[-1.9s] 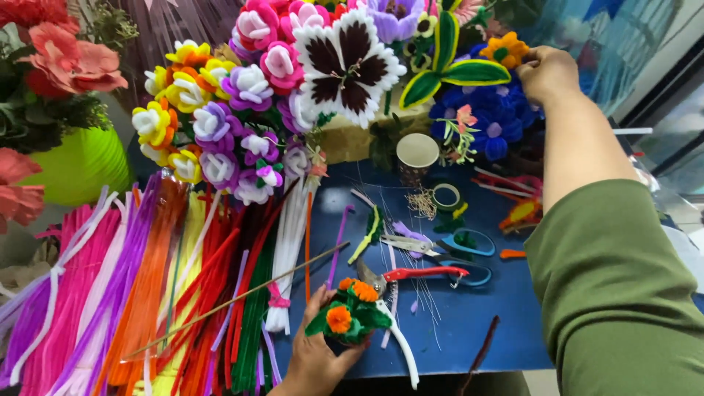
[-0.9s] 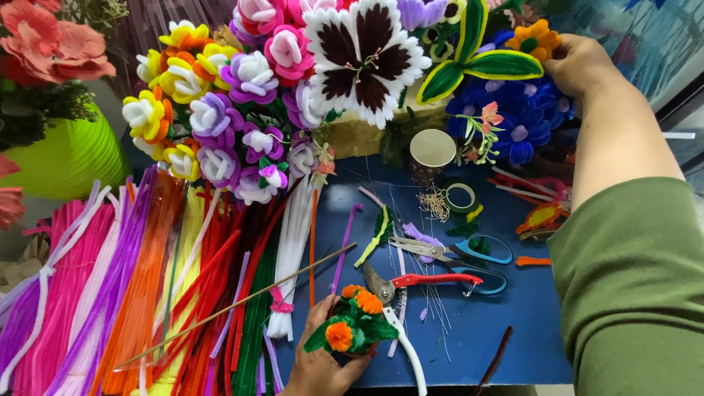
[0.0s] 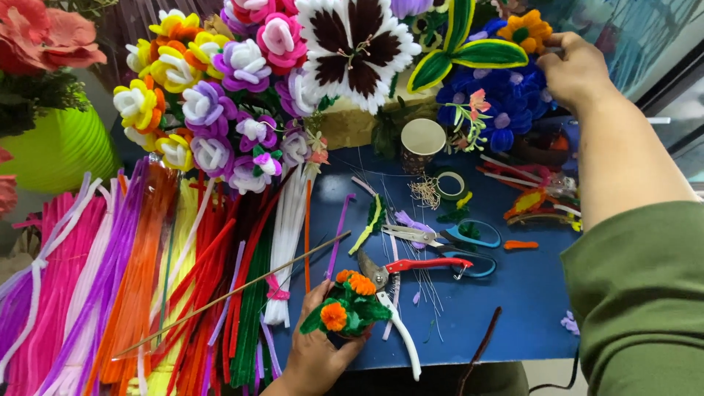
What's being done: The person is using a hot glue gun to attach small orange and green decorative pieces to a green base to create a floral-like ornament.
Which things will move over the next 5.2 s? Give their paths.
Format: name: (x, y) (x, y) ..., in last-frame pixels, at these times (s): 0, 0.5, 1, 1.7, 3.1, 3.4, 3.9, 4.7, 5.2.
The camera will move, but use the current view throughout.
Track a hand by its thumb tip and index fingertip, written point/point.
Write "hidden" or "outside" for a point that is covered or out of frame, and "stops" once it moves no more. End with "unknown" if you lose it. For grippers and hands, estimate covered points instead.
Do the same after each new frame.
small potted orange pipe-cleaner flowers: (345, 309) (347, 306) (351, 305) (348, 306) (353, 312) (356, 322) (355, 329) (356, 322) (355, 317)
left hand: (367, 338)/(327, 282) (367, 333)/(329, 282) (367, 334)/(331, 284) (367, 333)/(331, 282) (368, 341)/(324, 284) (368, 356)/(324, 296) (365, 356)/(321, 306) (348, 359)/(308, 305) (330, 344)/(311, 308)
right hand: (543, 56)/(546, 40) (505, 131)/(524, 64) (511, 126)/(515, 76) (528, 113)/(529, 69) (377, 352)/(379, 296) (375, 352)/(379, 293) (352, 371)/(371, 283) (362, 356)/(382, 278) (372, 336)/(374, 277)

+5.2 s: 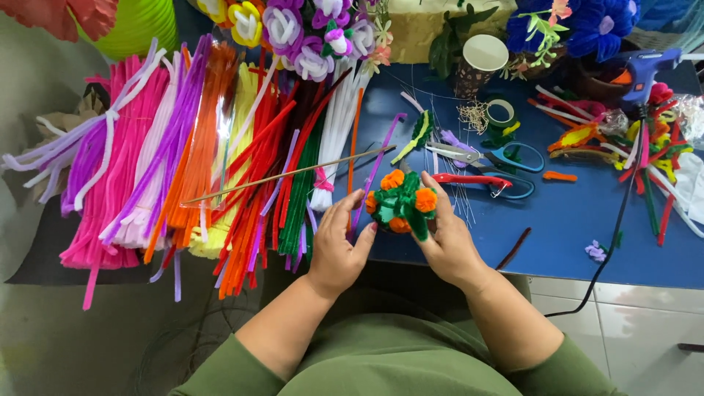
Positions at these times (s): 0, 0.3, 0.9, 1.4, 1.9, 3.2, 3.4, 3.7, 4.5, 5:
left hand: (374, 226)/(361, 191) (380, 224)/(374, 193) (392, 231)/(384, 211) (394, 235)/(390, 214) (393, 223)/(393, 225) (384, 239)/(378, 219) (385, 233)/(380, 222) (391, 230)/(384, 225) (373, 236)/(376, 206) (394, 260)/(368, 200)
right hand: (414, 225)/(424, 171) (396, 229)/(409, 184) (403, 225)/(409, 214) (402, 231)/(402, 217) (401, 230)/(400, 223) (412, 232)/(429, 205) (417, 228)/(431, 212) (419, 224)/(429, 213) (420, 233)/(426, 212) (415, 236)/(421, 216)

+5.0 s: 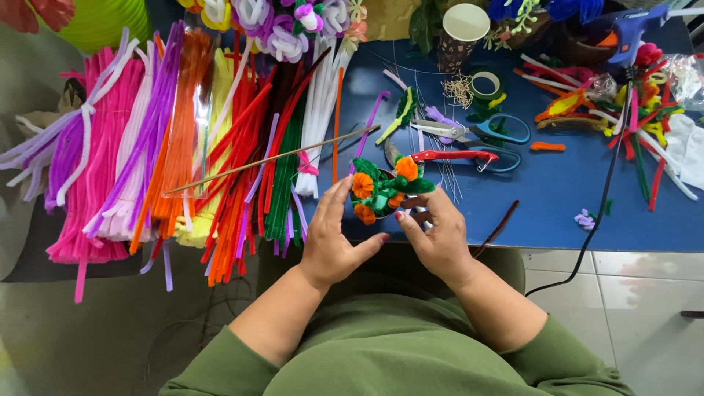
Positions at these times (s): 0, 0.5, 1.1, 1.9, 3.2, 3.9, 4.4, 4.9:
small potted orange pipe-cleaner flowers: (383, 189) (381, 186) (381, 185) (375, 183) (369, 75) (354, 76) (361, 74) (360, 78)
left hand: (380, 237)/(350, 178) (359, 209)/(342, 170) (352, 206)/(347, 180) (365, 224)/(324, 170) (357, 215)/(341, 170) (363, 219)/(357, 180) (359, 217)/(358, 184) (347, 216)/(345, 189)
right hand: (400, 212)/(405, 191) (403, 214)/(405, 194) (401, 215)/(403, 193) (402, 211)/(408, 184) (371, 102)/(375, 103) (365, 105)/(370, 115) (366, 103)/(369, 104) (405, 201)/(402, 195)

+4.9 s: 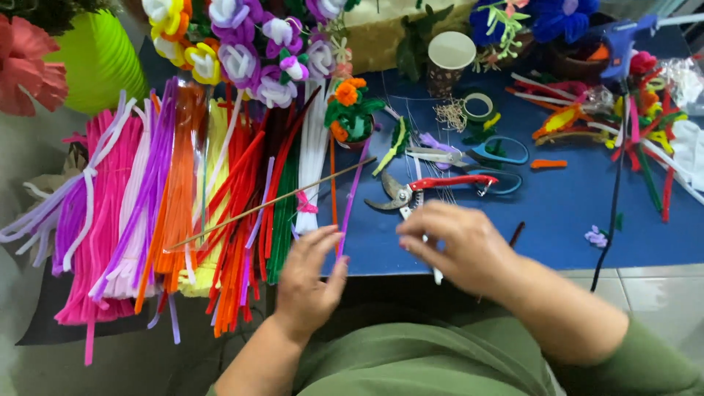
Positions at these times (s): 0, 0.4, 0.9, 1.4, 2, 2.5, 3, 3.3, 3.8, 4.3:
green pipe-cleaner leaf: (477, 135) (477, 135) (477, 135) (477, 135) (477, 135) (469, 126) (459, 115) (408, 188) (388, 211) (376, 239)
left hand: (346, 259)/(341, 232) (305, 258)/(288, 241) (308, 251)/(300, 241) (306, 237)/(295, 221) (390, 216)/(388, 204) (385, 210)/(386, 199) (377, 204)/(380, 192) (400, 227)/(386, 193) (392, 224)/(392, 231) (384, 219)/(382, 232)
right hand: (401, 243)/(397, 236) (417, 340)/(412, 334) (424, 340)/(418, 334) (428, 342)/(423, 337) (502, 153)/(503, 149) (471, 133)/(471, 131) (463, 110)/(458, 109) (412, 177)/(411, 173) (397, 203)/(392, 191) (381, 214)/(377, 213)

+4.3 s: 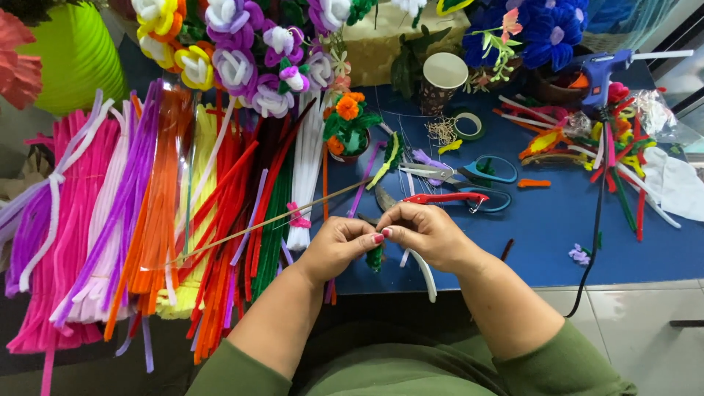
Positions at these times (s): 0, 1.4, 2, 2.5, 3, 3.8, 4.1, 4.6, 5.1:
green pipe-cleaner leaf: (375, 255) (370, 234) (383, 233) (395, 237) hidden hidden (395, 218) (396, 215) (392, 219)
left hand: (383, 235)/(381, 248) (370, 216)/(370, 228) (378, 226)/(377, 224) (375, 224)/(378, 233) (381, 235)/(380, 247) (381, 237)/(381, 252) (375, 227)/(383, 236) (381, 238)/(386, 242) (383, 239)/(386, 239)
right hand: (381, 229)/(377, 228) (409, 224)/(402, 230) (376, 242)/(375, 222) (381, 240)/(377, 222) (384, 238)/(386, 237) (386, 242)/(388, 241) (389, 232)/(401, 191) (391, 226)/(396, 193) (388, 235)/(401, 186)

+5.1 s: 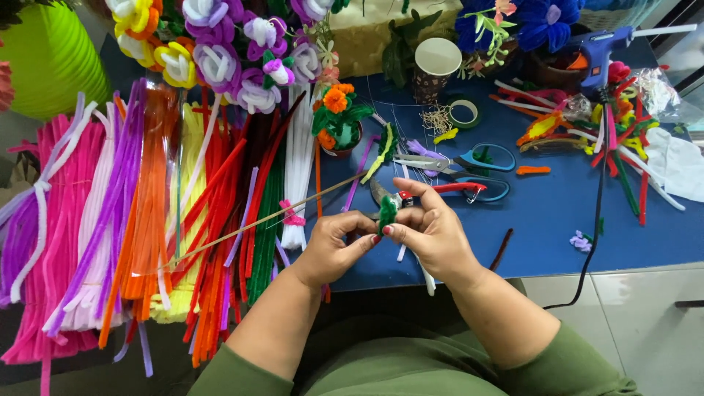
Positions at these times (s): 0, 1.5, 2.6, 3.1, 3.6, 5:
green pipe-cleaner leaf: (387, 213) (359, 187) (379, 228) (397, 255) (396, 255) (404, 265)
left hand: (378, 235)/(381, 234) (354, 209)/(359, 214) (374, 252)/(371, 245) (393, 268)/(393, 265) (389, 272)/(390, 274) (405, 300)/(397, 289)
right hand: (383, 230)/(395, 179) (389, 87)/(393, 98) (395, 261)/(395, 250) (411, 286)/(408, 287) (403, 282)/(398, 266) (407, 285)/(403, 284)

